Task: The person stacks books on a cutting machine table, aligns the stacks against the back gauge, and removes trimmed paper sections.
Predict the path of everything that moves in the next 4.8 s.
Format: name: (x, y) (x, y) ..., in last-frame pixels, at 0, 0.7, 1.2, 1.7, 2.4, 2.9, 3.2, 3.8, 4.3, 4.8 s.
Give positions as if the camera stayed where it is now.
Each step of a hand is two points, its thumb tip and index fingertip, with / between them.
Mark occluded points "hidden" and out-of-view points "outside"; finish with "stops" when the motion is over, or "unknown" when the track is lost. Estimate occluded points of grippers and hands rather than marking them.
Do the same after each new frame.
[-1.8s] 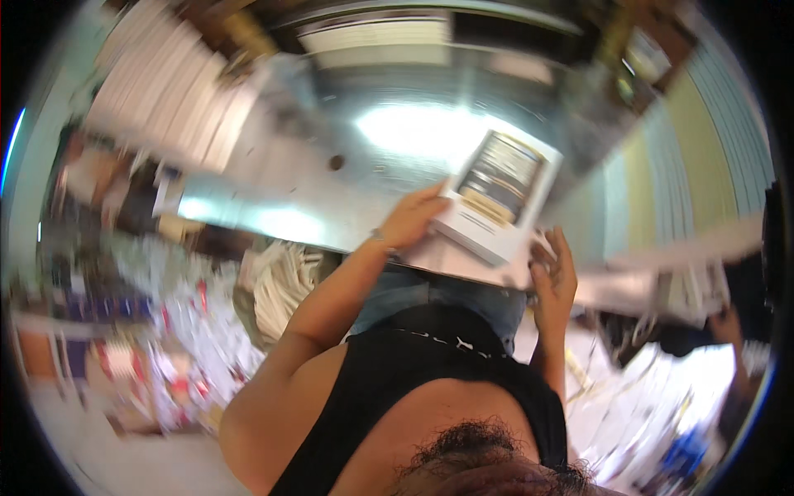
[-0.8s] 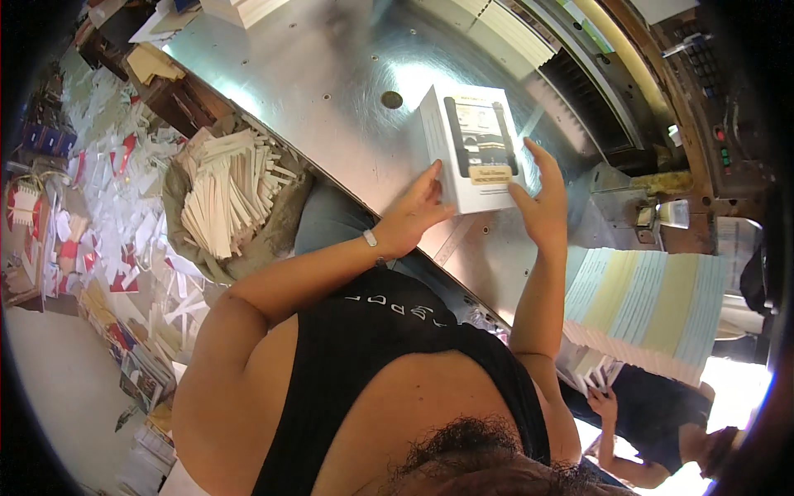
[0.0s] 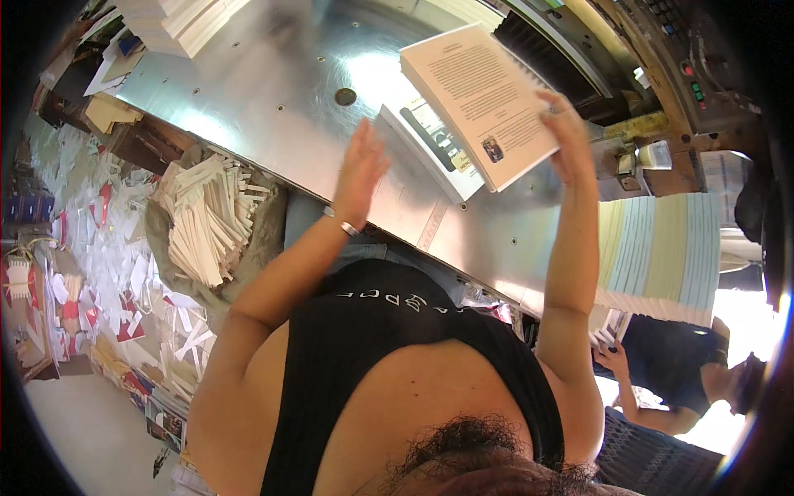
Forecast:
stack of white paperback books: (474, 114) (359, 180) (397, 171) (438, 171) (444, 172) (435, 181) (412, 142) (212, 77) hidden hidden
left hand: (372, 138)/(364, 119) (236, 173)/(272, 177) (366, 191)/(353, 154) (398, 200)/(391, 161) (404, 198)/(403, 157) (375, 182)/(380, 132) (292, 152)/(323, 116) (168, 117)/(179, 91) unknown
right hand: (540, 111)/(540, 91) (407, 151)/(392, 128) (457, 192)/(474, 158) (452, 233)/(516, 197) (454, 231)/(509, 187) (459, 233)/(493, 203) (467, 198)/(447, 169) (342, 150)/(365, 93) (326, 166)/(353, 101) (334, 161)/(357, 109)

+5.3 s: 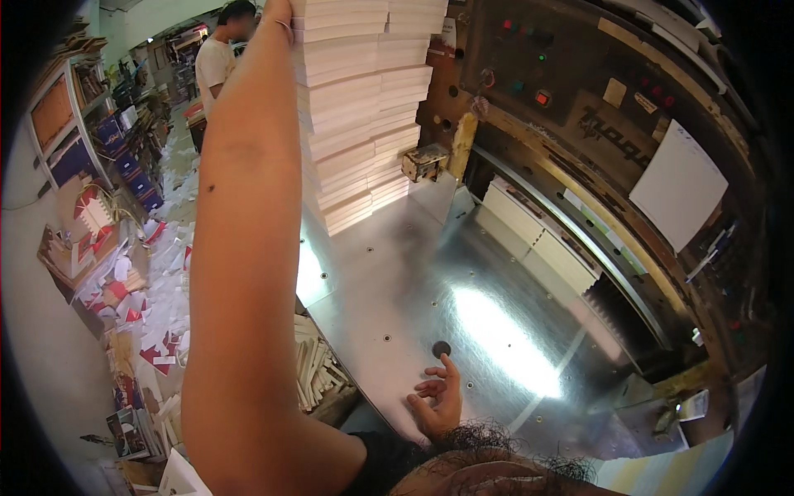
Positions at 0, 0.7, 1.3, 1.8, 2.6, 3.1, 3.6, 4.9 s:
stack of white paperback books: (345, 17) hidden hidden hidden hidden hidden hidden (439, 193)
stack of white paperback books: (564, 263) (564, 263) (564, 263) (564, 263) (563, 278) (565, 430) (555, 427) (566, 440)
left hand: outside outside/(38, 192) unknown
right hand: (409, 394)/(442, 357) (406, 391)/(424, 358) (408, 392)/(428, 359) (583, 276)/(591, 288) (579, 284)/(584, 292) (571, 433)/(583, 420) (581, 408)/(603, 409) (561, 453)/(590, 421)

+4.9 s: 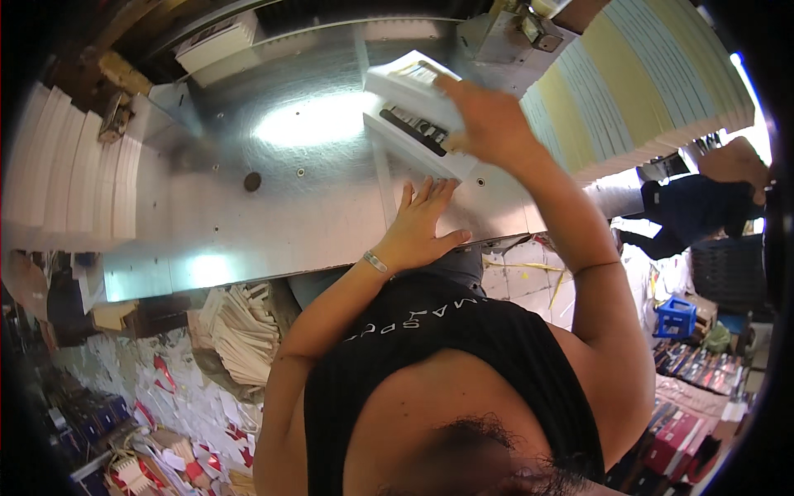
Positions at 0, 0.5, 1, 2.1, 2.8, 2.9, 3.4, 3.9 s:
stack of white paperback books: (419, 114) (425, 122) (352, 210) (394, 190) (389, 203) (390, 203) (395, 195) (292, 177)
left hand: (465, 231)/(448, 177) (326, 241)/(308, 211) (238, 295)/(281, 282) (340, 236)/(339, 217) (345, 247)/(331, 218) (346, 247)/(328, 214) (362, 224)/(335, 188) (268, 230)/(260, 215)
right hand: (459, 132)/(447, 83) (478, 117)/(466, 104) (377, 177)/(344, 154) (426, 219)/(456, 152) (434, 227)/(453, 158) (433, 228)/(452, 159) (464, 200)/(461, 143) (371, 153)/(351, 145)

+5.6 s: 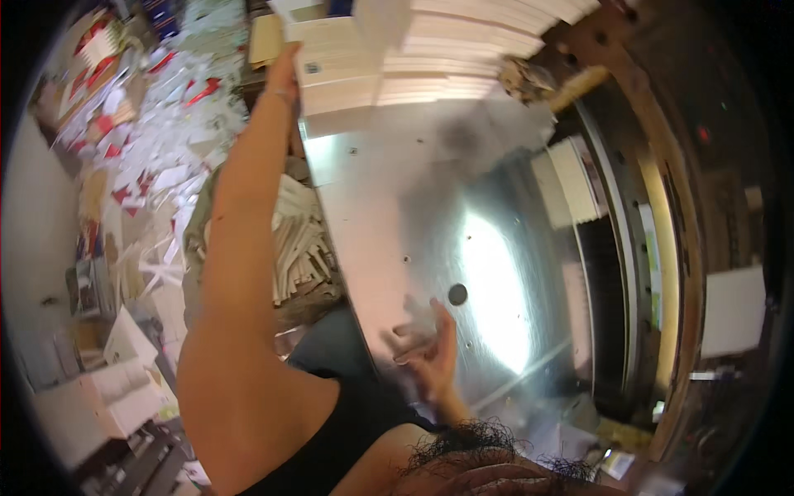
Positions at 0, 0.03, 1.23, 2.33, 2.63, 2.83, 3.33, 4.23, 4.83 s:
stack of white paperback books: (573, 180) (573, 180) (572, 194) (517, 425) (524, 431) (524, 428) (525, 439) (448, 372) (385, 337)
left hand: (290, 40)/(299, 44) (285, 40)/(296, 43) (349, 213)/(356, 192) (431, 428)/(471, 381) (422, 459)/(467, 426) (423, 459)/(467, 428) (426, 453)/(472, 426) (326, 259)/(331, 267) (341, 285)/(333, 265)
right hand: (412, 352)/(435, 292) (417, 343)/(433, 285) (590, 215)/(585, 220) (542, 414)/(569, 409) (478, 429)/(519, 422) (480, 433)/(519, 424) (532, 447)/(563, 430) (474, 385)/(473, 364) (433, 396)/(457, 374)

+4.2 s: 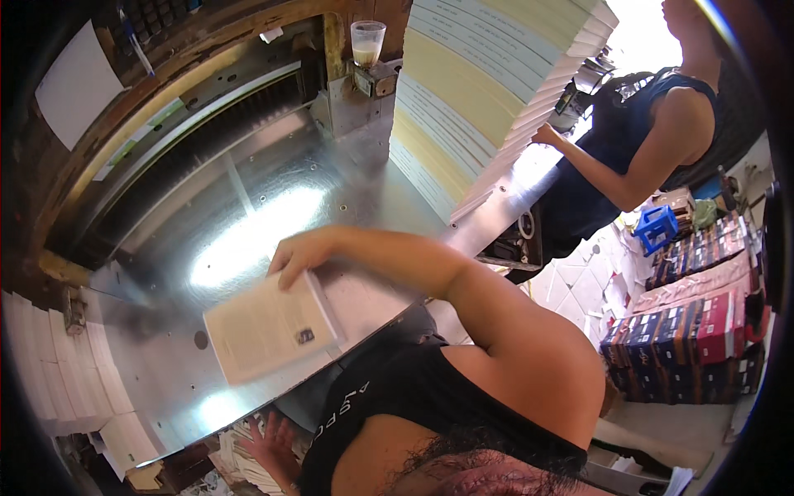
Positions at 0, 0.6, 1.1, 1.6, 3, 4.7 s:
stack of white paperback books: (270, 327) (277, 372) (264, 353) (294, 321) (173, 406) (112, 431)
left hand: (235, 429)/(253, 414) (254, 411)/(253, 411) (242, 406)/(222, 390) (292, 366)/(281, 352) (186, 436)/(178, 426) (110, 455)/(109, 445)
right hand: (286, 287)/(274, 287) (294, 338)/(284, 303) (318, 328)/(287, 244) (346, 319)/(329, 251) (210, 374)/(190, 338) (237, 394)/(192, 358)

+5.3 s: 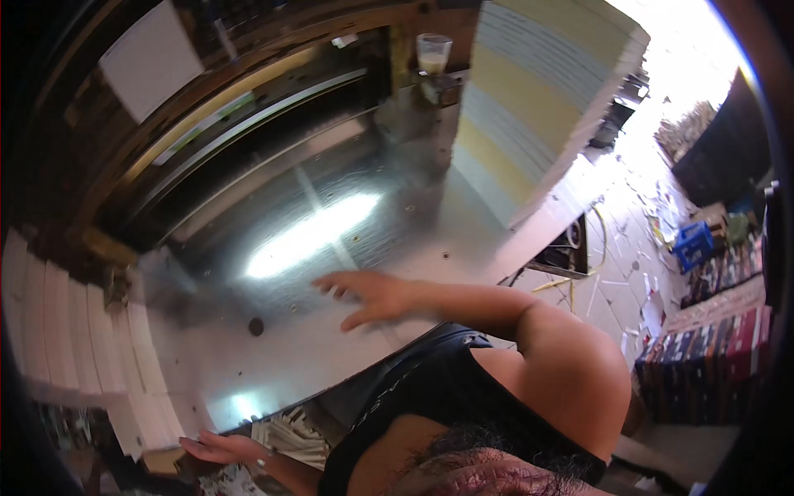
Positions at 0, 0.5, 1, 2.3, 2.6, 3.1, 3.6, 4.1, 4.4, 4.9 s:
stack of untrimmed paperback books: (595, 25) (595, 25) (581, 21) (350, 280) (354, 308) (346, 303) (359, 300) (361, 302) (353, 305) (356, 312)
left hand: (197, 432)/(180, 436) (282, 341)/(262, 326) (283, 338)/(264, 325) (243, 319)/(299, 282) (316, 346)/(302, 311) (345, 353)/(283, 315) (358, 352)/(289, 321) (360, 356)/(337, 314) (350, 356)/(331, 324) (350, 361)/(334, 342)
right hand: (347, 326)/(318, 279) (595, 77)/(657, 67) (578, 68)/(661, 68) (430, 264)/(430, 269) (392, 233)/(369, 190) (406, 295)/(380, 235) (411, 300)/(397, 277) (402, 308)/(398, 242) (419, 279)/(395, 265) (412, 287)/(400, 275)

